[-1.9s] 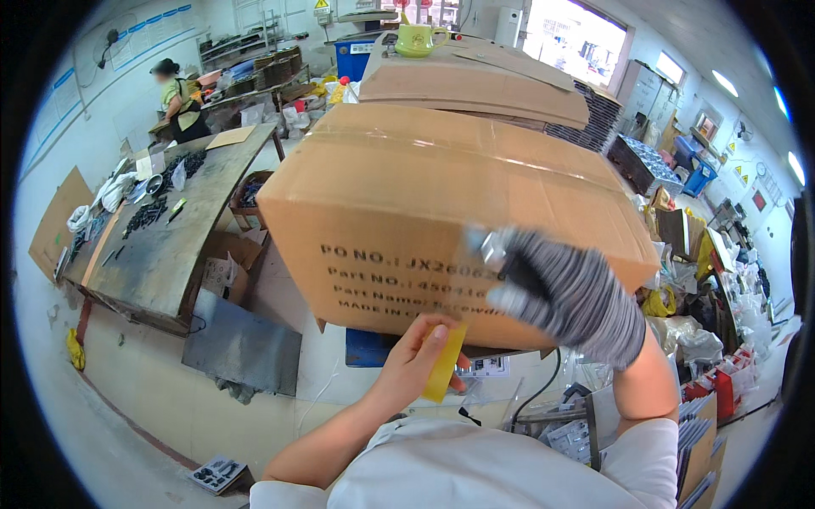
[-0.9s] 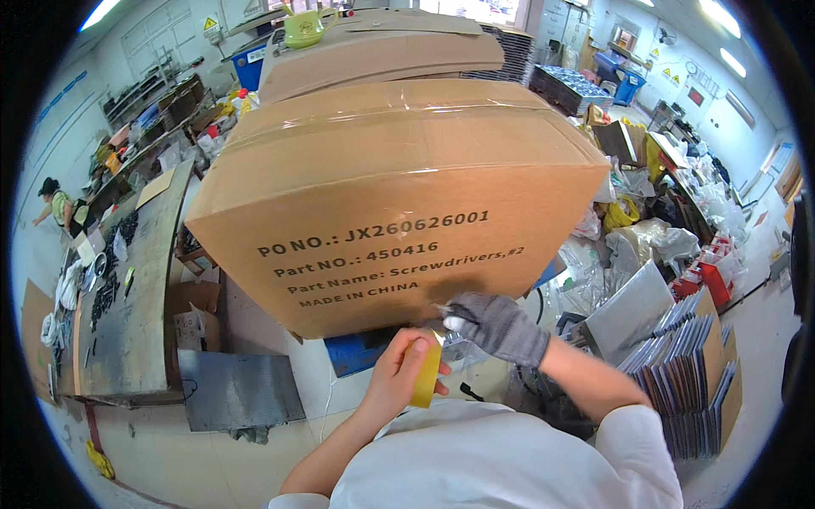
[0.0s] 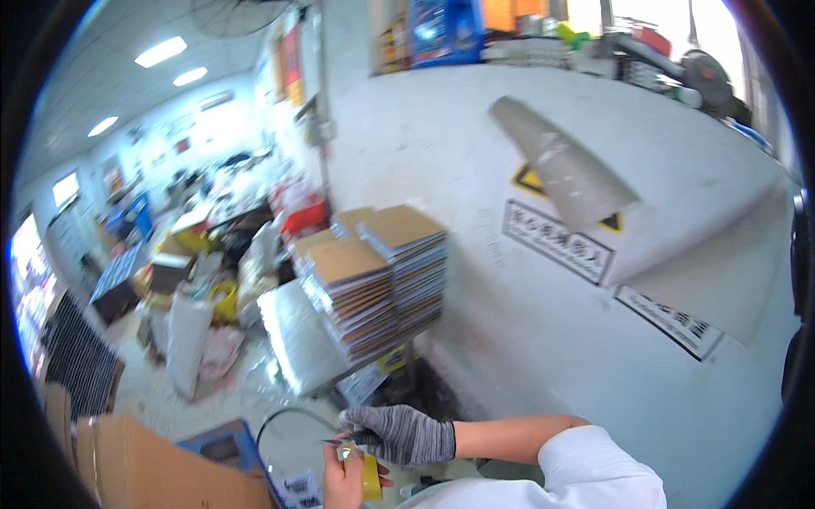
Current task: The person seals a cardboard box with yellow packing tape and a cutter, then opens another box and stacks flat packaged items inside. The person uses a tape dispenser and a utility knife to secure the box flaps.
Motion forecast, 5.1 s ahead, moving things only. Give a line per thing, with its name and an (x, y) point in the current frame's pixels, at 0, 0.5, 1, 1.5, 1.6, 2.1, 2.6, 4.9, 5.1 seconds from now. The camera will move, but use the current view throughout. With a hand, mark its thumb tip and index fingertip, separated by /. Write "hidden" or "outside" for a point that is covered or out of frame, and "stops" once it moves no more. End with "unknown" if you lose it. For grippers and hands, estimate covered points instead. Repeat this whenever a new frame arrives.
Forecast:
large printed cardboard box: (166, 471) (166, 471) (166, 471) (166, 471) (166, 471) (166, 471) (166, 471) (159, 289) (177, 264)
yellow packing tape roll: (365, 476) (448, 447) (428, 450) (522, 122) (561, 15) (610, 14) hidden hidden hidden
utility knife: (353, 439) (471, 428) (462, 397) (584, 83) outside hidden hidden hidden hidden
left hand: (353, 453)/(344, 436) (456, 446)/(450, 402) (427, 457)/(401, 390) (361, 371)/(345, 332) (382, 383)/(379, 359) (376, 393)/(383, 388) (359, 416)/(364, 411) (114, 355)/(124, 345) (133, 333)/(143, 326)
right hand: (362, 445)/(342, 416) (460, 434)/(461, 422) (451, 442)/(429, 404) (554, 101)/(554, 99) (568, 1)/outside outside unknown

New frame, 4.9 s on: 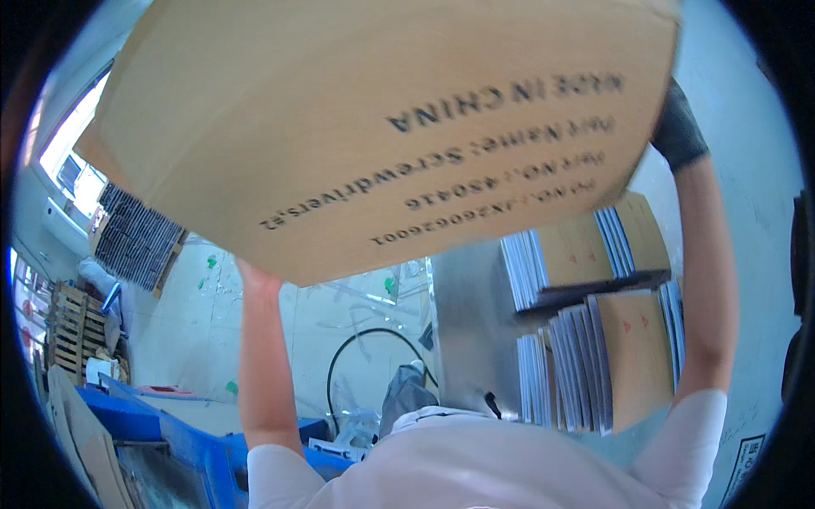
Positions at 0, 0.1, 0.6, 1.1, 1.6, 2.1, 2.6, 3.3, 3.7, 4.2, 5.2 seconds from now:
large printed cardboard box: (395, 134) (420, 107) (480, 137) (490, 136) (458, 215) (448, 266) (507, 296) (495, 266) (504, 272) (520, 282) (520, 282)
stack of flat cardboard-backed packs: (624, 360) (624, 360) (624, 360) (624, 360) (624, 360) (624, 360) (624, 360) (624, 360) (624, 360) (645, 345) (642, 343)
left hand: (244, 218)/(265, 202) (284, 186)/(304, 178) (355, 205)/(373, 198) (341, 197)/(363, 188) (336, 182)/(353, 183) (379, 168)/(387, 175) (450, 185)/(451, 188) (408, 144)/(427, 151) (400, 148)/(428, 159) (655, 273)/(615, 286) (648, 283)/(622, 301)
right hand: (633, 77)/(627, 63) (667, 96)/(656, 83) (657, 143)/(643, 139) (649, 173)/(645, 166) (629, 273)/(636, 278) (495, 368)/(508, 379) outside (471, 478)/(520, 493) (663, 406)/(684, 432) (675, 386)/(651, 408) (672, 379)/(648, 405)

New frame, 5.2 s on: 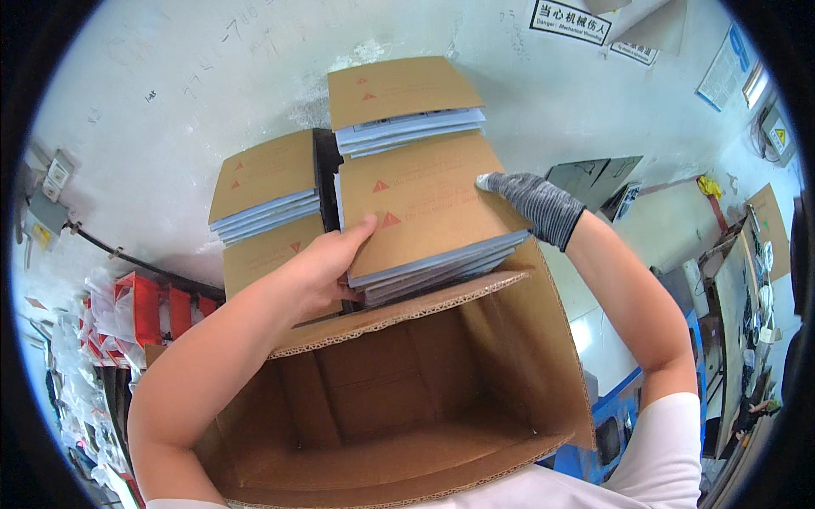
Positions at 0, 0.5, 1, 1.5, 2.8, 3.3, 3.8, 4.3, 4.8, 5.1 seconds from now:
large printed cardboard box: (388, 388) (388, 388) (388, 388) (388, 388) (388, 388) (388, 388) (388, 388) (388, 388) (425, 373) (397, 395)
stack of flat cardboard-backed packs: (430, 214) (429, 206) (427, 213) (428, 213) (365, 462) (385, 471) (434, 412) (439, 407) (438, 419) (437, 421)
left hand: (374, 215)/(379, 239) (368, 200)/(377, 223) (373, 213)/(368, 236) (370, 212)/(358, 232) (124, 413)/(151, 345) (265, 467)/(304, 456) (378, 389)/(396, 409) (398, 386)/(402, 390) (464, 375)/(463, 376) (407, 371)/(420, 383)
right hand: (480, 180)/(491, 200) (483, 166)/(497, 185) (481, 183)/(488, 197) (482, 183)/(484, 197) (619, 339)/(611, 191) (485, 417)/(481, 410) (491, 382)/(489, 394) (538, 359)/(535, 321) (565, 342)/(574, 302) (528, 450)/(524, 368)

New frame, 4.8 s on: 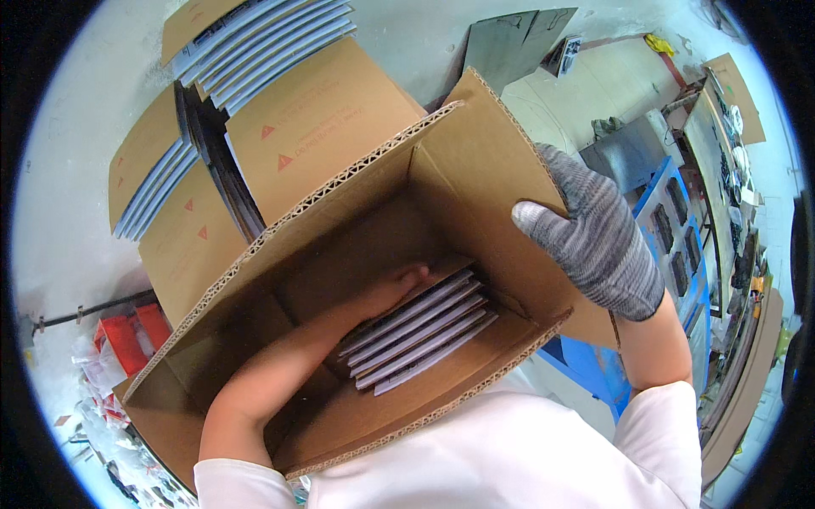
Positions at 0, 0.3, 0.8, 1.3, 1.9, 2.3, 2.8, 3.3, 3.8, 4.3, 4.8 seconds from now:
large printed cardboard box: (369, 286) (351, 321) stops
stack of flat cardboard-backed packs: (415, 328) (415, 332) (428, 313) (436, 309) (428, 315) stops
stack of flat cardboard-backed packs: (248, 25) (248, 25) (248, 25) (248, 25) (248, 25) (248, 25) (243, 9) (250, 8) (240, 15) (112, 81) (245, 431)
left hand: (424, 271)/(428, 271) (360, 286)/(382, 295) (358, 307)/(382, 311) (366, 303)/(386, 309) (387, 292)/(382, 283) (63, 120)/(92, 91) (173, 41)/(186, 60) (185, 34)/(202, 53) (164, 47)/(180, 52) unknown
right hand: (525, 205)/(524, 147) (513, 370)/(470, 257) (522, 366)/(485, 265) outside outside outside outside outside outside unknown

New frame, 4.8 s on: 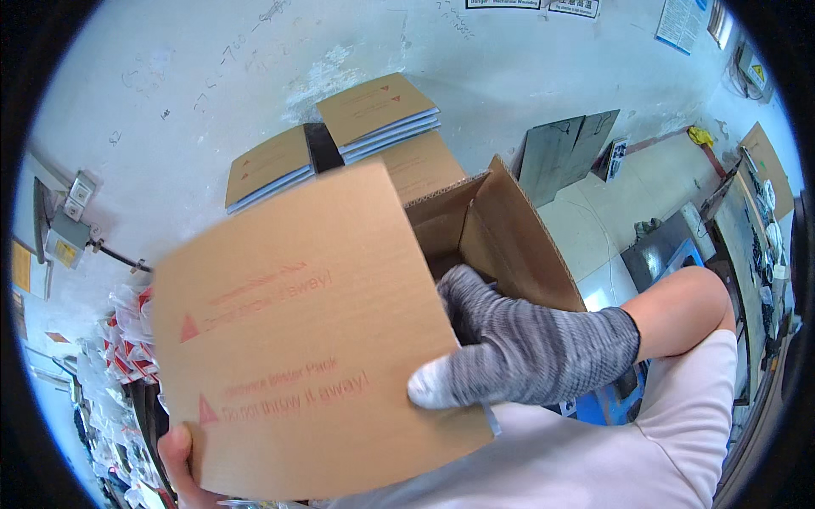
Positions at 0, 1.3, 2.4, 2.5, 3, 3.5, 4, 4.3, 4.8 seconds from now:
stack of flat cardboard-backed packs: (460, 348) (460, 348) (460, 348) (460, 348) (433, 307) (438, 307) (442, 309) (443, 310) (451, 333)
stack of flat cardboard-backed packs: (312, 337) (340, 333) (341, 335) (344, 330) (332, 314) (336, 315) (340, 328) stops
left hand: (166, 425)/(208, 386) (266, 338)/(295, 346) (310, 323)/(295, 320) (339, 349)/(313, 304) (328, 346)/(322, 290) (329, 346)/(324, 291) (330, 359)/(330, 310) (326, 359)/(327, 310) (329, 352)/(329, 309)
right hand: (411, 379)/(414, 317) (363, 272)/(378, 298) (359, 300)/(366, 314) (363, 297)/(369, 313) (418, 281)/(425, 261) (426, 284)/(422, 267) (406, 297)/(385, 292) (398, 302)/(387, 292) (400, 310)/(407, 313)

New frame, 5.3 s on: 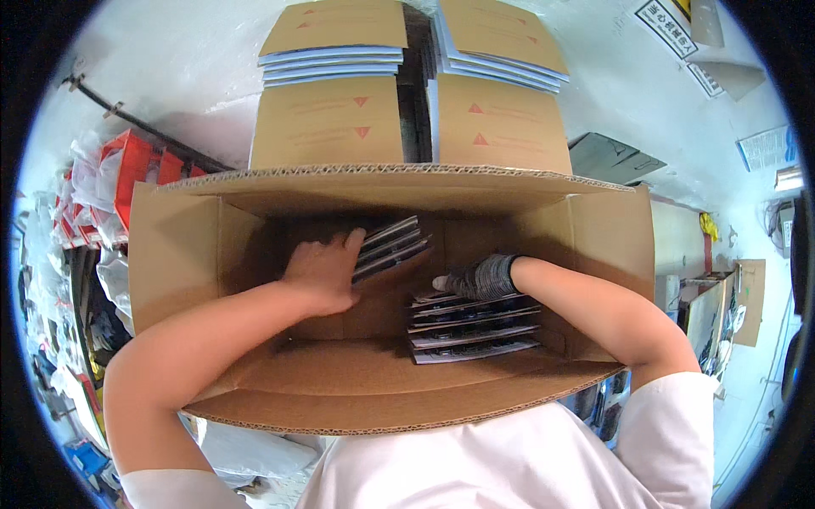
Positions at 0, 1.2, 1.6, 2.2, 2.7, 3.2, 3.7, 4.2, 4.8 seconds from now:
large printed cardboard box: (388, 299) (388, 299) (388, 299) (425, 240) (425, 280) (413, 278) (419, 304) (442, 318) (442, 318)
stack of flat cardboard-backed packs: (474, 324) (487, 343) stops
stack of flat cardboard-backed packs: (369, 255) (474, 279) (469, 274) (450, 260) (464, 266) (478, 271) (482, 281) (483, 291) (470, 295)
left hand: (351, 294)/(354, 237) (491, 298)/(492, 241) (495, 246)/(481, 241) (470, 224)/(456, 226) (478, 235)/(467, 235) (506, 246)/(479, 243) (508, 251)/(486, 248) (497, 248)/(484, 244) (380, 240)/(386, 252)
right hand: (430, 289)/(447, 289) (515, 273)/(509, 252) (552, 256)/(547, 240) (552, 416)/(551, 412) (533, 443)/(533, 429) (650, 343)/(643, 323) (557, 132)/(549, 103) (522, 261)/(520, 247) (528, 271)/(521, 255)

